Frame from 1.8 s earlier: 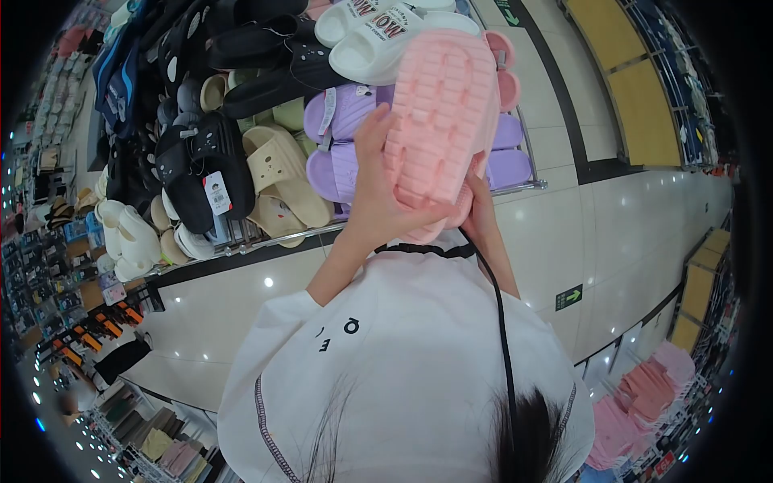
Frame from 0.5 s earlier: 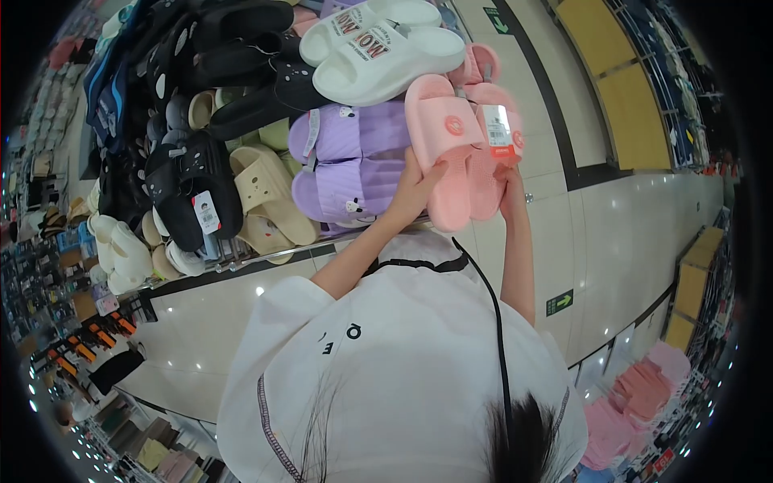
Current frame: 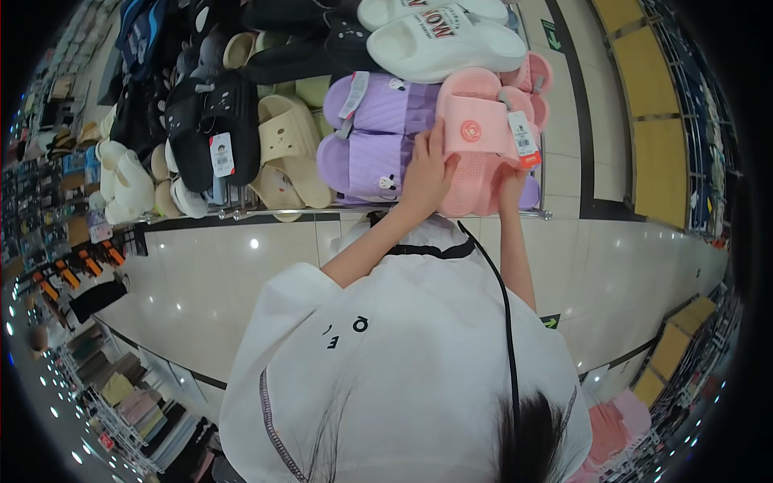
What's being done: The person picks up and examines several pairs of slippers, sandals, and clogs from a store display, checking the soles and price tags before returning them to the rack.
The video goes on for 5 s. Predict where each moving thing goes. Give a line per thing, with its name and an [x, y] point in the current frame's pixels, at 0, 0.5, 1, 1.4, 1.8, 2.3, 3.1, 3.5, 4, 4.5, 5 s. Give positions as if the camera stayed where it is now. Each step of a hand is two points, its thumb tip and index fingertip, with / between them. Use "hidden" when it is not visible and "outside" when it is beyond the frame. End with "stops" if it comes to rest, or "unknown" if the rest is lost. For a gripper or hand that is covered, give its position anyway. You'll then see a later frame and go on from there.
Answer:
pair of pink slides with round logo: [483, 140] [483, 143] [479, 142] [471, 143] [466, 141] [462, 146] [471, 150] stops
pair of white NOW slides with white tag: [441, 34] [441, 34] [441, 34] [441, 34] [441, 34] [441, 34] [415, 44] [433, 32] [437, 6] outside outside
left hand: [458, 161]/[436, 122] [460, 179]/[449, 130] [493, 208]/[492, 174] [540, 188]/[536, 173] [529, 162]/[506, 153] [524, 142]/[505, 137] [520, 126]/[511, 137] [491, 41]/[473, 56] [470, 26]/[439, 47] [499, 2]/[468, 15] [508, 2]/[484, 1]
right hand: [507, 165]/[511, 161] [501, 168]/[512, 162] [497, 176]/[504, 168] [575, 203]/[572, 188] [586, 184]/[579, 177] [576, 99]/[567, 96] outside outside outside outside outside

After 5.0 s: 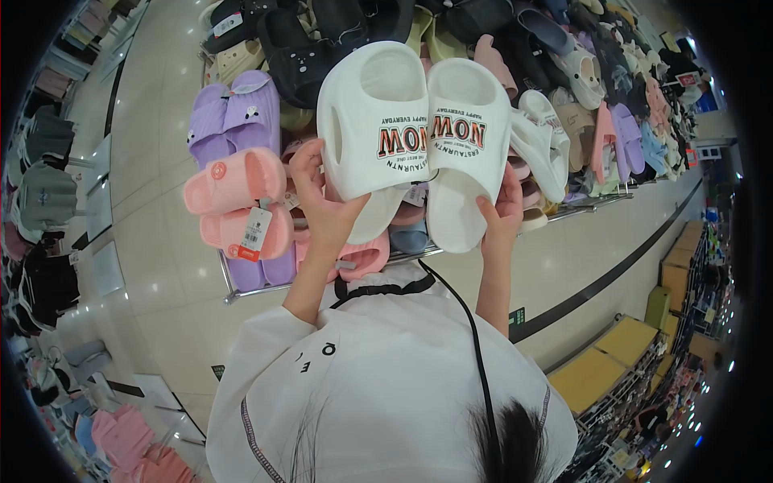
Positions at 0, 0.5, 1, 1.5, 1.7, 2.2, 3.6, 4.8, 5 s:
pair of white NOW slides with white tag: [417, 139] [426, 143] [487, 147] [501, 175] [501, 173] [502, 178] [361, 126] stops
left hand: [365, 185]/[317, 142] [367, 189]/[319, 145] [459, 244]/[496, 215] [489, 289]/[504, 271] [485, 285]/[503, 276] [473, 298]/[494, 284] [312, 174]/[290, 142] [350, 186]/[336, 153] [367, 185]/[365, 155]
right hand: [477, 199]/[503, 165] [480, 202]/[517, 176] unknown

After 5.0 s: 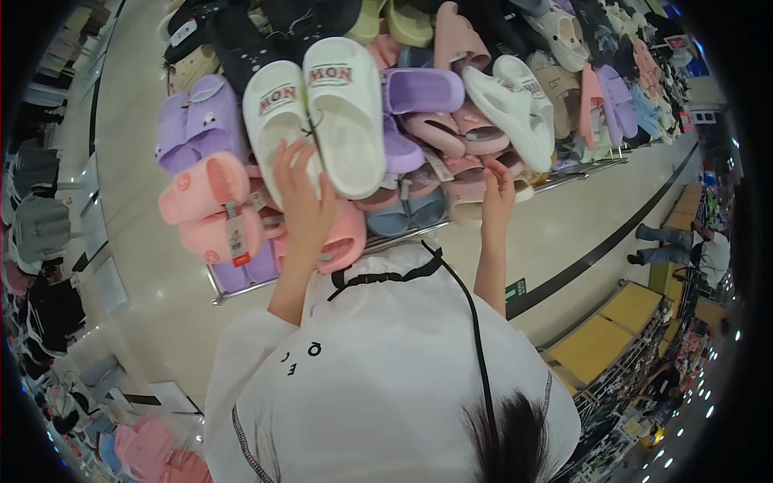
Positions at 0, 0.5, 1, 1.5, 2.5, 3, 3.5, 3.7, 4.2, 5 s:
pair of white NOW slides with green tag: [510, 106] [510, 106] [521, 113] [543, 118] [592, 133] [595, 129] [585, 127] [574, 122] [547, 111] [538, 119]
left hand: [321, 178]/[313, 149] [468, 145]/[464, 132] [503, 159]/[503, 151] [531, 143]/[515, 126] [569, 171]/[528, 133] [561, 154]/[532, 123] [545, 146]/[529, 123] [524, 142]/[512, 129] [558, 154]/[515, 123] [514, 157]/[478, 118]
right hand: [487, 173]/[489, 163] [551, 128]/[553, 118] [522, 101]/[521, 91] unknown

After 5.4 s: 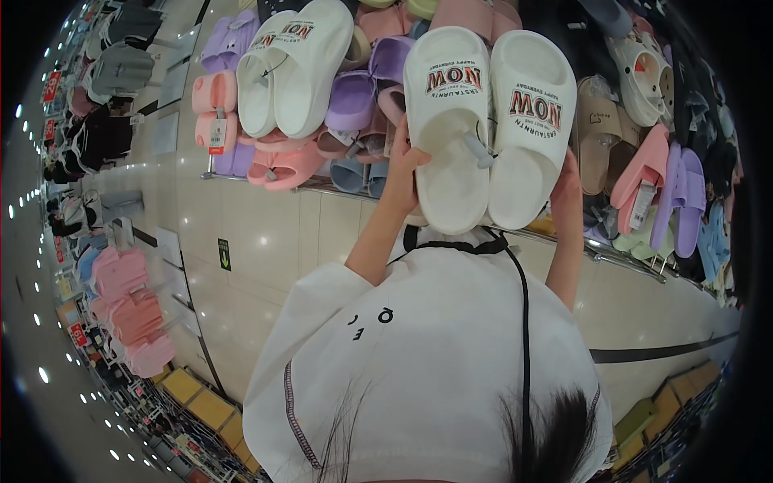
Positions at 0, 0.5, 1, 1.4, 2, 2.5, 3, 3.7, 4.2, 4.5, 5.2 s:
pair of white NOW slides with green tag: [490, 126] [491, 124] [506, 114] [510, 119] [514, 111] [531, 109] [551, 138] [651, 174] [678, 207] stops
pair of tan slides: [605, 135] [605, 135] [605, 135] [605, 135] [605, 135] [605, 135] [605, 135] [605, 135] [612, 148] [612, 150] [620, 145]
left hand: [426, 162]/[423, 110] [429, 150]/[404, 93] [430, 151]/[404, 91] [429, 143]/[418, 89] [444, 117]/[426, 72] [505, 88]/[521, 72] [515, 106]/[529, 97] [571, 159]/[580, 130] [596, 139]/[609, 99] [599, 133]/[613, 108] [600, 128]/[622, 107]
right hand: [555, 170]/[564, 143] [543, 168]/[552, 151] [546, 181]/[574, 156] [549, 171]/[568, 154] [545, 140]/[555, 127] [551, 135]/[568, 121] [535, 127]/[539, 111] [617, 174]/[630, 159] [619, 190]/[626, 177] [621, 194]/[627, 180] [621, 196]/[625, 184]

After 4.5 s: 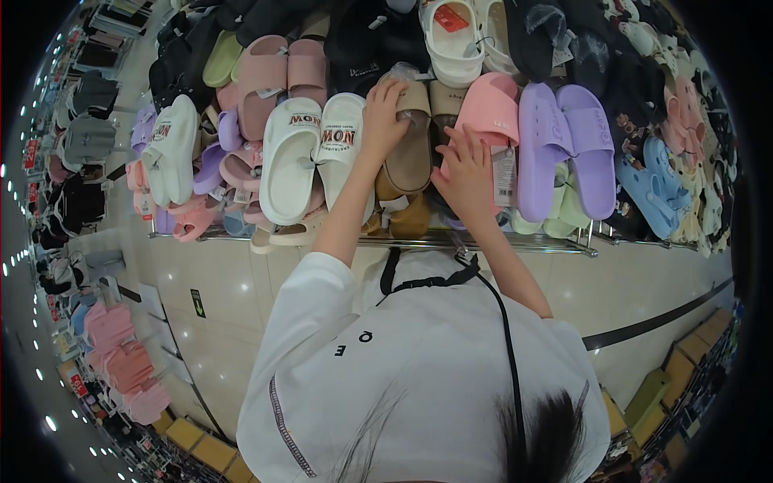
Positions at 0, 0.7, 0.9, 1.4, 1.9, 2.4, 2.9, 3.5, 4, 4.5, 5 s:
pair of tan slides: [420, 130] [370, 126] [364, 135] [380, 154] [394, 164] [396, 164] [404, 162] [415, 170] [444, 177] [427, 161] [390, 154]
left hand: [406, 120]/[408, 87] [346, 122]/[360, 88] [320, 129]/[324, 93] [333, 146]/[334, 113] [352, 170]/[363, 143] [355, 174]/[363, 150] [365, 161]/[327, 112] [340, 193]/[367, 123] [424, 213]/[434, 180] [378, 168]/[389, 147] [388, 166]/[347, 133]
right hand: [441, 173]/[444, 154] [442, 175]/[442, 160] [439, 170]/[437, 150] [426, 170]/[445, 114] [435, 181]/[431, 121] [442, 187]/[434, 131] [444, 181]/[464, 124] [457, 176]/[472, 130] [439, 178]/[441, 134] [447, 172]/[424, 132] [480, 161]/[477, 149]

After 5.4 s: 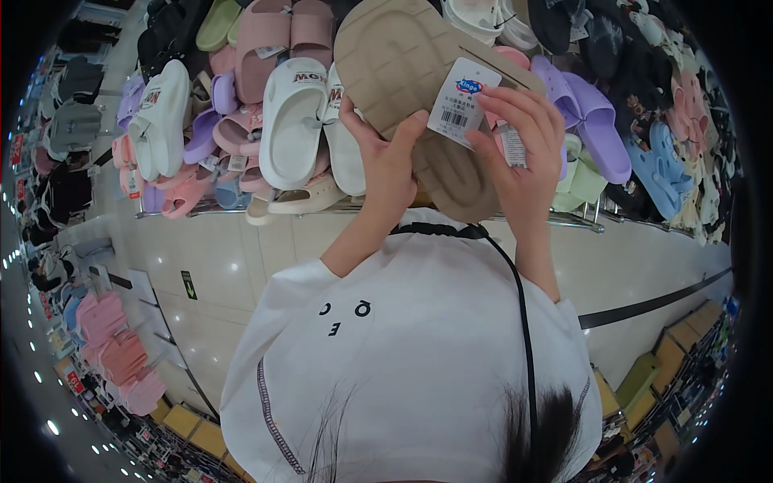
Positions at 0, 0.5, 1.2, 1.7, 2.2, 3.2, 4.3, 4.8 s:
pair of tan slides: [425, 103] [430, 107] [407, 108] [396, 106] [392, 104] [401, 102] [377, 97] [387, 108]
left hand: [423, 118]/[364, 86] [424, 117]/[366, 81] [393, 125]/[344, 88] [333, 122]/[332, 93] [304, 122]/[325, 85] [337, 137]/[317, 90] [321, 109]/[302, 78] [388, 94]/[343, 73]
right hand: [475, 134]/[489, 105] [454, 151]/[471, 102] [445, 132]/[455, 81] [492, 95]/[502, 88] [501, 109]/[503, 103] [440, 186]/[435, 190] [474, 132]/[490, 109] [419, 166]/[413, 133]

